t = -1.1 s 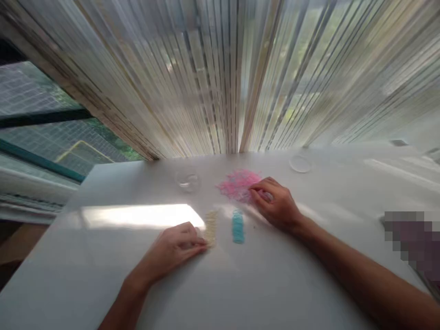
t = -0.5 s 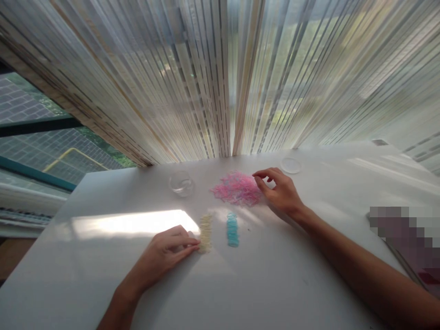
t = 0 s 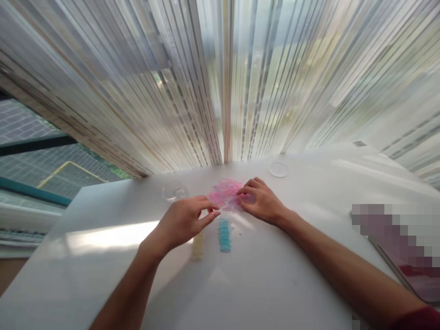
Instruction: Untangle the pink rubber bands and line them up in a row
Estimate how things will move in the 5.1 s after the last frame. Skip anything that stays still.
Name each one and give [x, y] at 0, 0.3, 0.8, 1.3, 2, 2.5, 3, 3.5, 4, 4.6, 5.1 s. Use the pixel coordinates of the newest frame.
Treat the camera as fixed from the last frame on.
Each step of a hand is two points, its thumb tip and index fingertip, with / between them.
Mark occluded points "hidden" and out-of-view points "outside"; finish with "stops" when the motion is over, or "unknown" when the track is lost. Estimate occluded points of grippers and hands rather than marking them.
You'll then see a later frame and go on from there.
small yellow rubber band: hidden [237, 195] [229, 201] [195, 239] [196, 257] hidden hidden hidden hidden hidden hidden
small yellow rubber band: hidden hidden hidden hidden hidden [231, 197] [215, 216] [196, 248] [197, 260] [198, 262] [198, 264]
left hand: [218, 215]/[219, 215] [221, 206]/[222, 203] [226, 204]/[227, 202] [189, 242]/[194, 240] [185, 260]/[194, 260] [186, 254]/[193, 249] [211, 223]/[212, 218] [189, 254]/[195, 251] [189, 264]/[194, 261] [192, 265]/[194, 264] [192, 266]/[192, 269]
right hand: [240, 200]/[237, 198] [240, 197]/[237, 198] [231, 199]/[230, 202] [232, 204]/[228, 201] [231, 204]/[229, 204] [233, 199]/[231, 200] [218, 216]/[215, 218] [228, 206]/[226, 207] [233, 200]/[231, 200] [246, 191]/[242, 191] [244, 198]/[239, 197]

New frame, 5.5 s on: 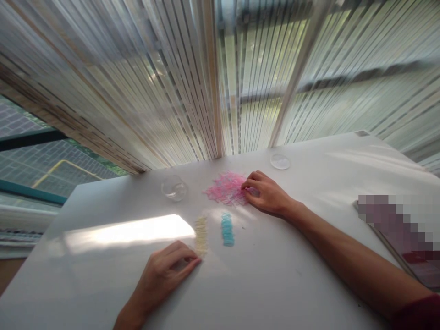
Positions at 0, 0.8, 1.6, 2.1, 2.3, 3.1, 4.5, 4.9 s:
small yellow rubber band: hidden hidden hidden [236, 173] [234, 173] [196, 238] [199, 248] hidden
left hand: [195, 259]/[196, 262] [191, 251]/[194, 252] [231, 170]/[236, 169] [233, 173]/[234, 174] [232, 173]/[232, 174] [191, 240]/[193, 240] [193, 247]/[195, 248] [218, 183]/[217, 180]
right hand: [246, 192]/[240, 192] [247, 191]/[242, 191] [248, 189]/[246, 189] [249, 186]/[247, 187] [249, 186]/[248, 187] [248, 185]/[246, 186] [248, 184]/[245, 186] [251, 180]/[248, 180]

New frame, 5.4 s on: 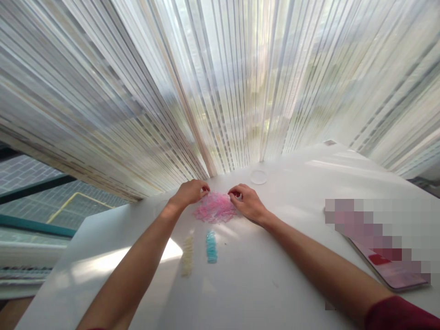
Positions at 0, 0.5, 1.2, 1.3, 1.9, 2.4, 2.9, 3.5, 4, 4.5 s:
small yellow rubber band: hidden [209, 192] [210, 193] [214, 193] [217, 196] [181, 251] [183, 266] [183, 277] [186, 279] hidden
left hand: [207, 193]/[208, 193] [205, 193]/[207, 193] [208, 194]/[210, 195] [211, 195]/[213, 196] [214, 197]/[215, 196] [175, 255]/[180, 253] [177, 267]/[182, 267] [176, 276]/[181, 279] [180, 282]/[183, 280] [185, 255]/[185, 261]

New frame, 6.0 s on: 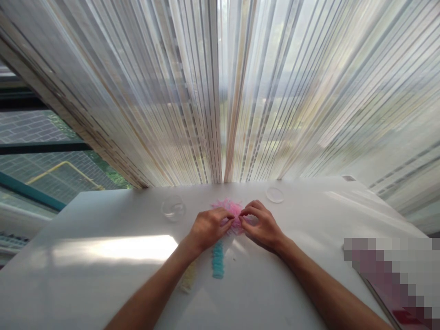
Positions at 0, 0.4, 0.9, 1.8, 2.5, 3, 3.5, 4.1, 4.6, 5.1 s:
small yellow rubber band: hidden [233, 218] [227, 213] [220, 217] [179, 297] [185, 296] [186, 297] hidden hidden hidden
left hand: [232, 222]/[234, 219] [232, 221]/[233, 218] [226, 215]/[227, 213] [219, 219]/[220, 216] [171, 300]/[176, 304] [174, 301]/[179, 293] [178, 298]/[181, 294] [194, 260]/[194, 261] [226, 219]/[226, 219] [225, 218]/[226, 217]
right hand: [242, 217]/[240, 219] [243, 218]/[240, 219] [242, 216]/[240, 218] [238, 218]/[236, 218] [238, 216]/[237, 217] [238, 217]/[237, 218] [238, 216]/[237, 218] [240, 214]/[237, 212] [234, 223]/[229, 219] [237, 220]/[234, 220]

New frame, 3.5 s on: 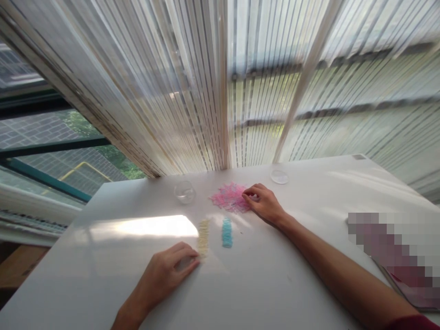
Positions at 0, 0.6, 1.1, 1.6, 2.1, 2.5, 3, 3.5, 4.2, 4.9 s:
left hand: [195, 260]/[197, 258] [206, 230]/[206, 232] [232, 199]/[233, 199] [232, 197]/[233, 198] [232, 198]/[232, 199] [231, 196]/[231, 196] [232, 197]/[232, 196] [236, 197]/[238, 194] [222, 190]/[222, 190] [230, 195]/[232, 198]
right hand: [244, 195]/[243, 197] [246, 193]/[243, 192] [240, 201]/[235, 198] [243, 199]/[240, 199] [242, 198]/[236, 195] [242, 196]/[238, 191] [242, 195]/[239, 195] [244, 194]/[241, 193] [246, 225]/[247, 229] [239, 196]/[238, 194]

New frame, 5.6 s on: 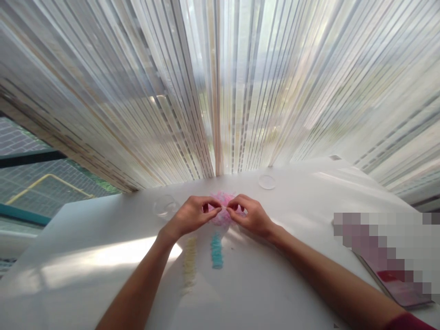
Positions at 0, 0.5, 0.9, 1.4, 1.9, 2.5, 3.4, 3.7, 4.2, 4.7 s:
small yellow rubber band: [224, 208] [219, 209] [182, 287] [185, 291] [188, 291] hidden hidden hidden hidden hidden
small yellow rubber band: hidden hidden hidden hidden [228, 208] [205, 257] [184, 289] [186, 294] [188, 287] hidden
left hand: [220, 210]/[222, 210] [215, 212]/[216, 210] [175, 291]/[180, 291] [178, 295]/[182, 295] [183, 296]/[184, 299] [199, 263]/[198, 246] [175, 294]/[181, 292] [180, 299]/[182, 286] [180, 293]/[185, 282] [211, 214]/[214, 211]
right hand: [230, 209]/[229, 211] [232, 207]/[230, 208] [231, 209]/[229, 210] [230, 211]/[228, 212] [230, 210]/[229, 211] [207, 261]/[206, 265] [229, 206]/[229, 208] [233, 201]/[232, 205] [235, 199]/[233, 202] [238, 200]/[235, 200]

